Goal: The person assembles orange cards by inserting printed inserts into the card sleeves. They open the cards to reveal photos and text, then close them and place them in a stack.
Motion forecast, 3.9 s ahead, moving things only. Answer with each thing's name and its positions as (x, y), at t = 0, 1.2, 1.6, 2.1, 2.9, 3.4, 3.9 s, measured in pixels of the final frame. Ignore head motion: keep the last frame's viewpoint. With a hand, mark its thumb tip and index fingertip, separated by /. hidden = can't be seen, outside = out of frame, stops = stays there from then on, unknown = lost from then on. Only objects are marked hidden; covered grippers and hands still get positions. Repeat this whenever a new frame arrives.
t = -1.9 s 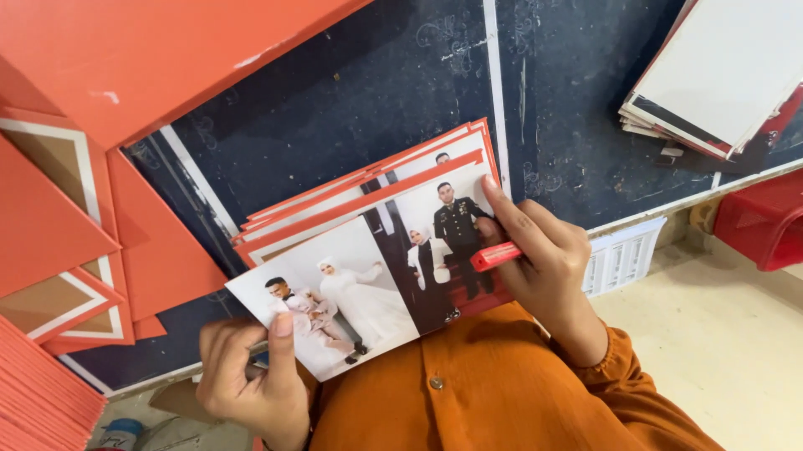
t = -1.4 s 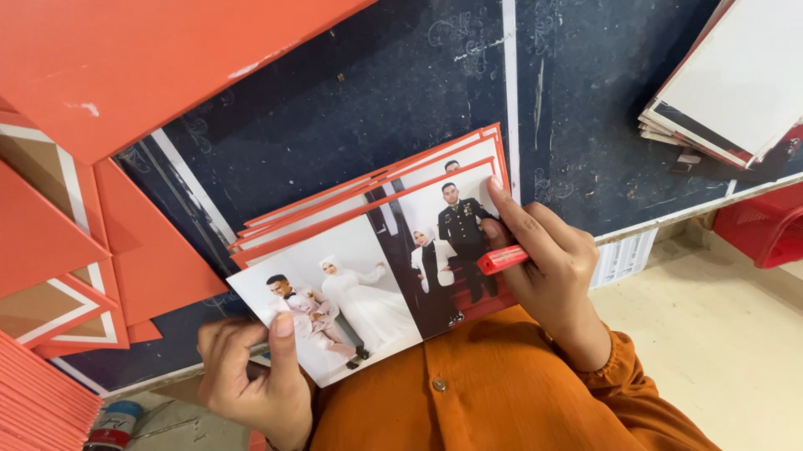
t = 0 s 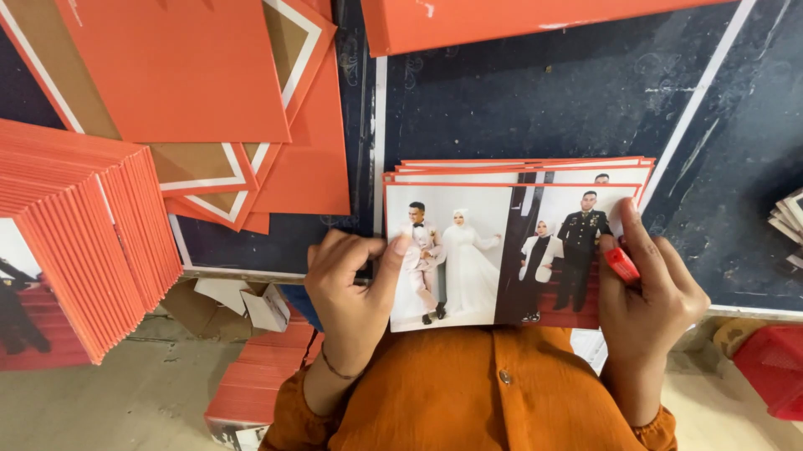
red plastic stick tool: (621, 264) (701, 288) (667, 275) (653, 271) (604, 218) (549, 223) (367, 194)
orange card cover with brown inside: (508, 185) (508, 185) (508, 185) (508, 185) (508, 185) (508, 185) (511, 262)
left hand: (406, 242)/(391, 263) (409, 230)/(390, 253) (412, 228)/(385, 254) (418, 245)/(376, 265) (427, 252)/(376, 260) (414, 256)/(383, 275) (423, 339)/(354, 294)
right hand: (616, 230)/(631, 208) (638, 283)/(637, 246) (595, 284)/(610, 290) (584, 285)/(628, 294) (638, 234)/(614, 208) (566, 241)/(537, 219) (435, 212)/(361, 206)

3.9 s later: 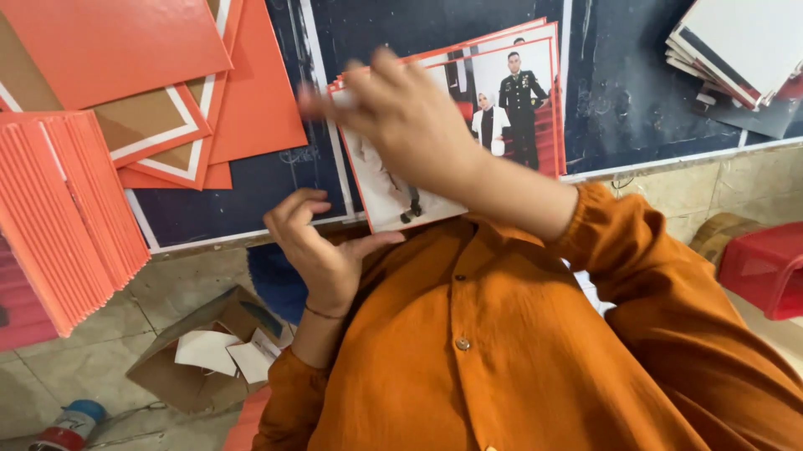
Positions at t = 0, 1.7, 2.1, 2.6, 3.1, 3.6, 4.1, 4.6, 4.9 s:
red plastic stick tool: (311, 103) (415, 223) (563, 155) (481, 22) (719, 63) (477, 155) (500, 129) (567, 40) (618, 66)
folding wedding photo insert: (459, 132) (480, 155) (465, 134) (464, 135) (526, 110) (487, 107) (485, 106) (642, 122) (642, 122)
orange card cover with brown inside: (459, 132) (460, 133) (456, 129) (447, 133) (483, 113) (483, 113) (483, 113) hidden hidden
orange card cover with white logo: outside outside outside outside outside outside outside outside (404, 34)
left hand: (402, 237)/(324, 209) (375, 213)/(361, 194) (373, 215)/(380, 214) (377, 214)/(369, 249) (461, 184)/(419, 127) outside outside (460, 117)/outside (367, 74)/(331, 11)
right hand: (380, 116)/(307, 110) (450, 218)/(422, 211) (554, 188)/(554, 179) (500, 66)/(477, 9) (713, 91)/(654, 79) (468, 160)/(481, 152) (481, 136)/(485, 130) (504, 53)/(513, 35) (547, 84)/(537, 99)

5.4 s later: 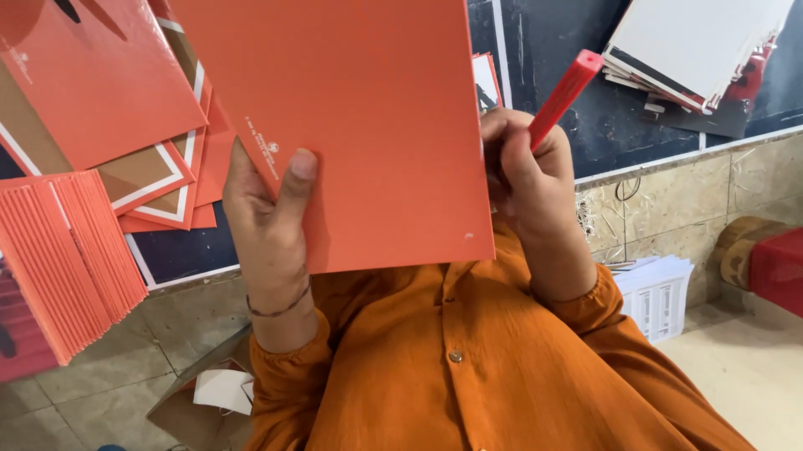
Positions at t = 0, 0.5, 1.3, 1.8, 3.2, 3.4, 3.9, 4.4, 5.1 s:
red plastic stick tool: (560, 104) (542, 150) (581, 153) (569, 180) (546, 212) (539, 186) (541, 189) (535, 190) (527, 188)
orange card cover with white logo: (351, 119) (330, 119) (306, 119) (299, 126) (308, 133) (316, 126) (312, 130) (319, 126) (326, 126)
left hand: (309, 147)/(288, 114) (311, 162)/(278, 116) (305, 196)/(247, 152) (285, 193)/(233, 148) (300, 205)/(244, 171) (318, 208)/(228, 172) (303, 190)/(250, 158) (316, 186)/(258, 148) (320, 185)/(277, 150)
right hand: (497, 140)/(471, 149) (480, 140)/(479, 173) (479, 160)/(489, 167) (501, 199)/(480, 188) (485, 229)/(476, 208) (479, 207)/(484, 207) (476, 202)/(479, 210) (477, 204)/(494, 226) (488, 207)/(475, 203)

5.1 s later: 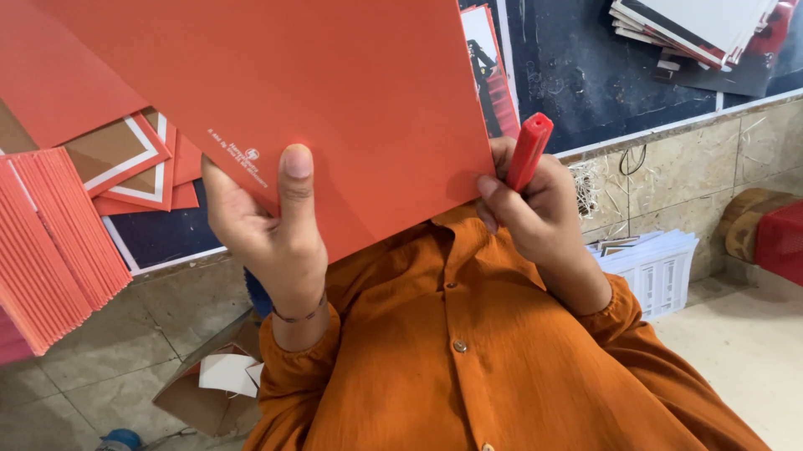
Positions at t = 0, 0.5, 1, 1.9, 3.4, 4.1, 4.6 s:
red plastic stick tool: (527, 154) (660, 88) outside (672, 11) (508, 208) (773, 187) (716, 202)
orange card cover with white logo: (307, 94) (82, 101) (85, 20) stops
orange card cover with brown inside: (103, 150) (112, 148) (117, 147) (402, 13) (387, 93) stops
folding wedding photo insert: (696, 20) (696, 20) (696, 20) outside (585, 103) (364, 194) (105, 106)
white adhesive backing strips: hidden hidden hidden hidden hidden (649, 156) (718, 141)
left hand: (293, 150)/(245, 114) (57, 165)/(35, 170) outside (273, 61)/(247, 35) (443, 191)/(479, 198) (283, 180)/(267, 173) (126, 223)/(42, 206)
right hand: (484, 176)/(470, 172) (569, 103)/(588, 124) outside outside (438, 239)/(468, 227) (770, 148)/(780, 159) (680, 223)/(693, 202)

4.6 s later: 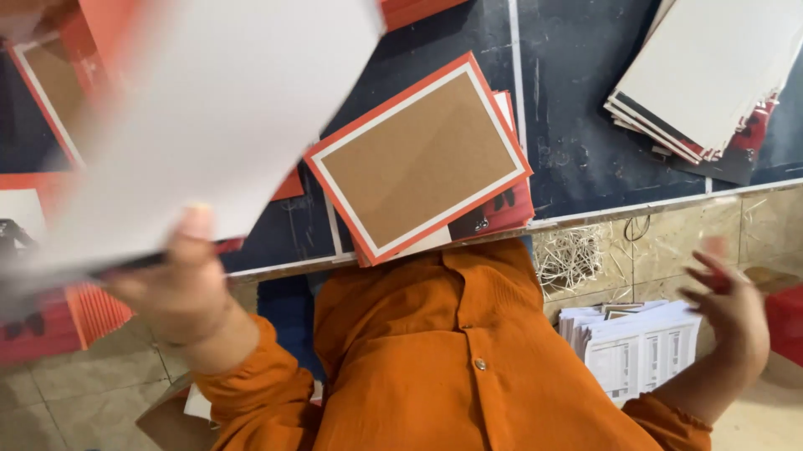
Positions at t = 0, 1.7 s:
folding wedding photo insert: (201, 132) (539, 163)
left hand: (187, 228)/(130, 205) (381, 154)/(366, 182)
right hand: (681, 287)/(693, 268) (705, 179)/(713, 160)

